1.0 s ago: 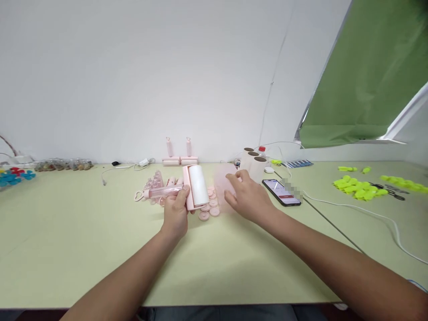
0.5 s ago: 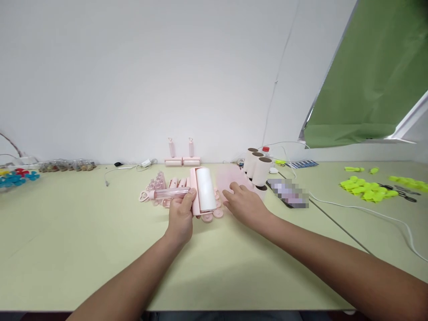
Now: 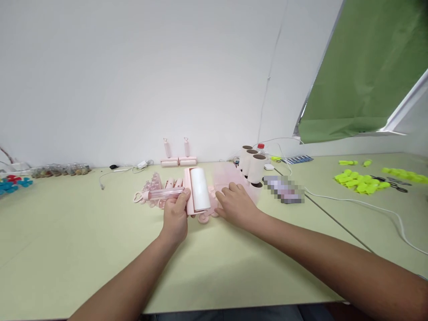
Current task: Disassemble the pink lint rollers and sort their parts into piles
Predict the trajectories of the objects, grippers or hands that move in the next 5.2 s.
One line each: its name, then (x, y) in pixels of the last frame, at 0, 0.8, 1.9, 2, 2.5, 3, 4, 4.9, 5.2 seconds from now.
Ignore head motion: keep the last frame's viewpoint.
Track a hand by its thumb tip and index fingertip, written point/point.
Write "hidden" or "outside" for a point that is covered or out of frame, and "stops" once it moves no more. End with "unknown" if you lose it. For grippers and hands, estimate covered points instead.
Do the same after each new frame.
pink roller frame: (189, 192) (184, 189) (189, 191) (189, 191) (190, 192) (192, 193) (221, 198) (205, 216) (203, 217)
white adhesive roll: (200, 189) (195, 185) (199, 187) (198, 188) (200, 189) (202, 192) (232, 206) (224, 221) (224, 222)
clear pink roller handle: (165, 193) (161, 192) (166, 192) (166, 193) (167, 193) (169, 194) (207, 214) hidden hidden
left hand: (190, 188)/(190, 203) (185, 186)/(186, 202) (188, 188)/(187, 204) (188, 188)/(188, 205) (190, 188)/(189, 206) (192, 190)/(191, 206) (223, 217)/(219, 212) (203, 227)/(205, 216) (203, 229)/(203, 220)
right hand: (217, 208)/(220, 199) (218, 202)/(224, 202) (241, 227)/(245, 230) (239, 224)/(242, 227) (232, 221)/(224, 216) (229, 220)/(223, 218) (223, 216)/(223, 207) (220, 239)/(218, 218) (220, 241)/(217, 220)

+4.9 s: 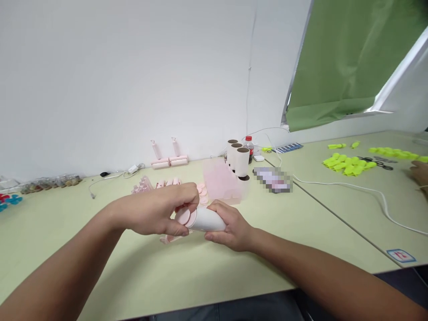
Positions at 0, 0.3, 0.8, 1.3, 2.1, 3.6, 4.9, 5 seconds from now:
pink roller frame: (185, 218) (184, 218) (191, 210) (187, 244) stops
white adhesive roll: (208, 220) (208, 220) (214, 208) (213, 210) (202, 198) (201, 202) (209, 202) (208, 202)
clear pink roller handle: hidden hidden (178, 229) (167, 241) stops
round pink end cap: hidden hidden (207, 202) (201, 203) (182, 193) (179, 194) (189, 199) (188, 199)
bunch of three white rolls: (238, 158) (238, 158) (238, 158) (238, 158) (238, 158) (251, 172) (243, 170) (243, 170)
left hand: (184, 229)/(186, 218) (185, 231)/(184, 222) (192, 204)/(192, 200) (192, 213)/(194, 217) (197, 200)/(191, 189) (192, 200)/(190, 191) (201, 210)/(189, 193) (201, 210)/(189, 194)
right hand: (205, 238)/(204, 217) (206, 240)/(204, 219) (211, 229)/(208, 206) (211, 229)/(208, 207) (213, 193)/(209, 186) (250, 166)/(256, 165) (226, 205)/(215, 196) (227, 205)/(215, 196)

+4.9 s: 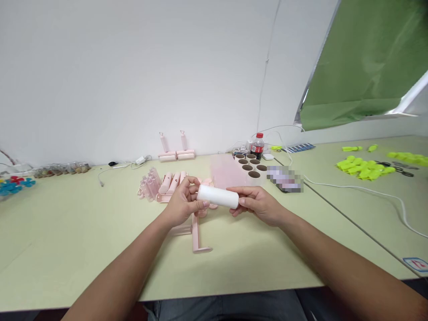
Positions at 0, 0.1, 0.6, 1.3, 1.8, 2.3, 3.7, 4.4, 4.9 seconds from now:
white adhesive roll: (218, 196) (217, 196) (219, 196) (225, 193) (197, 196) (286, 174) (265, 184) stops
round pink end cap: (199, 192) (198, 192) (199, 194) (200, 187) (197, 191) (195, 194) (191, 186) (198, 182) (198, 182)
round pink end cap: (239, 201) (238, 201) (240, 198) (210, 203) (204, 205) (198, 207) hidden hidden hidden
left hand: (212, 203)/(199, 186) (211, 203)/(199, 187) (213, 205)/(196, 190) (202, 181)/(206, 187) (201, 186)/(203, 187) (197, 183)/(197, 187) (199, 195)/(200, 183) (194, 189)/(198, 184) (190, 229)/(189, 227)
right hand: (236, 200)/(224, 190) (237, 201)/(224, 191) (236, 199)/(226, 189) (223, 192)/(215, 185) (206, 198)/(191, 188) (294, 170)/(282, 167) (202, 229)/(197, 228) (206, 234)/(199, 233) (208, 216)/(208, 216)

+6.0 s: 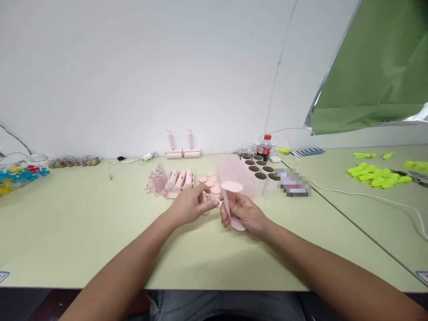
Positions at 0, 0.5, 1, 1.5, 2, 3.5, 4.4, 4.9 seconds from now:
pink roller frame: (228, 205) (214, 212) (180, 164) (179, 172) hidden (181, 171) stops
clear pink roller handle: (208, 202) (199, 195) (147, 162) (146, 164) (162, 171) (152, 189) (157, 189) (157, 189)
pink heart-shaped handle cap: hidden hidden hidden hidden (183, 188) (206, 226) (207, 224) (186, 229)
left hand: (216, 203)/(210, 196) (213, 197)/(214, 183) (153, 163)/(150, 160) (152, 161)/(149, 160) (157, 156)/(159, 163) (158, 199)/(150, 198) (203, 228)/(199, 220) (188, 228)/(181, 234)
right hand: (228, 202)/(221, 203) (217, 205)/(209, 209) (187, 165)/(188, 166) (184, 175)/(184, 173) (182, 169)/(182, 180) (199, 231)/(202, 227) (203, 206)/(205, 219) (198, 216)/(197, 231)

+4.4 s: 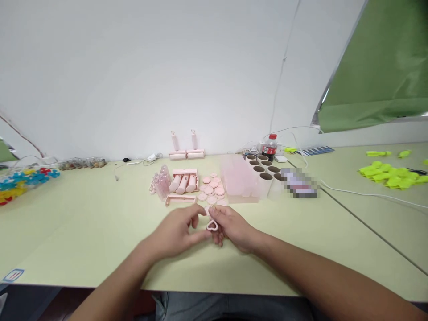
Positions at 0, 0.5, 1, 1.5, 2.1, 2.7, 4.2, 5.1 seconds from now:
pink heart-shaped handle cap: (212, 226) (190, 230) (152, 193) (150, 189) (149, 189) (150, 189) stops
left hand: (207, 230)/(203, 221) (192, 229)/(186, 235) (156, 195)/(151, 198) (156, 191)/(149, 189) (156, 191)/(146, 186) (154, 191)/(149, 183) (225, 202)/(225, 197) (227, 205)/(225, 201)
right hand: (207, 207)/(209, 221) (203, 218)/(201, 233) (198, 234)/(203, 236) (197, 242)/(201, 240) (200, 243)/(200, 241) (201, 245)/(200, 242) (212, 212)/(213, 210) (217, 218)/(217, 216)

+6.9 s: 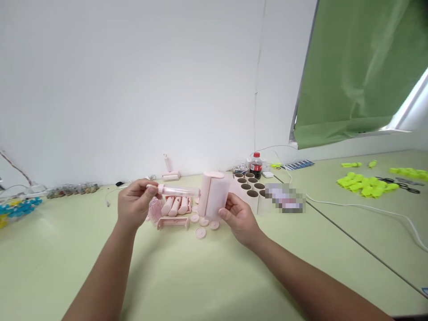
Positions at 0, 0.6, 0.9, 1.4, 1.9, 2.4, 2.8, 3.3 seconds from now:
pink lint roller: (210, 195) (208, 208) (206, 214) (178, 184) (186, 190) (190, 192) (206, 212) (211, 231)
translucent pink roller cover: (218, 197) (217, 208) (214, 212) (227, 161) (220, 175) stops
left hand: (157, 187)/(157, 188) (184, 205)/(186, 198) (199, 222)/(200, 219) (176, 197)/(176, 199) (182, 202)/(182, 203) (184, 203)/(185, 204) (198, 219)/(193, 198) (199, 242)/(196, 234)
right hand: (220, 208)/(215, 195) (212, 218)/(214, 209) (210, 219)/(210, 211) (227, 167)/(232, 151) (228, 176)/(221, 170) (210, 165)/(207, 160) (202, 226)/(199, 203) (209, 246)/(206, 220)

